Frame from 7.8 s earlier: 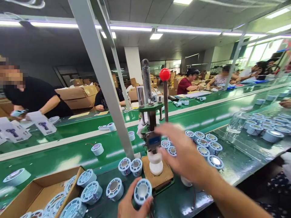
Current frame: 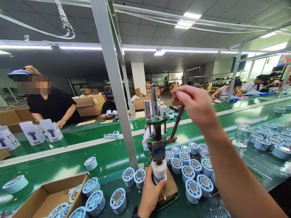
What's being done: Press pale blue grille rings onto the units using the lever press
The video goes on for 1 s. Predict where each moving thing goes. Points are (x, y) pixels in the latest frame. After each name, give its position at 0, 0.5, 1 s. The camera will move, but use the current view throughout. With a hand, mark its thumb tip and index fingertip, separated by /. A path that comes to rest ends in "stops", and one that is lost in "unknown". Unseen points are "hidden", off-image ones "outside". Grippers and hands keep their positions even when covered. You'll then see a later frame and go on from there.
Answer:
press lever with red knob: (187, 94) (199, 113) (168, 93)
left hand: (163, 179)/(156, 163) (162, 182)/(153, 164) (133, 190)/(134, 172)
right hand: (180, 103)/(171, 102) (189, 118)/(184, 108) (158, 178)/(165, 163)

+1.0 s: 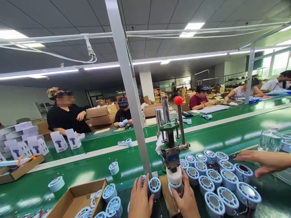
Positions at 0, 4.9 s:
pale blue round unit: (155, 187) outside
right hand: (176, 188)/(181, 171) outside

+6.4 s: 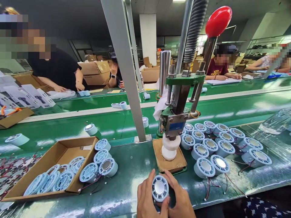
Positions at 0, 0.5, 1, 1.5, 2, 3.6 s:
left hand: (159, 197)/(154, 172) (158, 198)/(158, 171) (161, 194)/(156, 171) (158, 194)/(155, 174) (155, 203)/(154, 173) (160, 199)/(153, 174)
right hand: (163, 197)/(165, 173) (166, 198)/(165, 171) (165, 195)/(160, 175) (168, 199)/(164, 176) (168, 204)/(167, 204) (171, 210)/(166, 206)

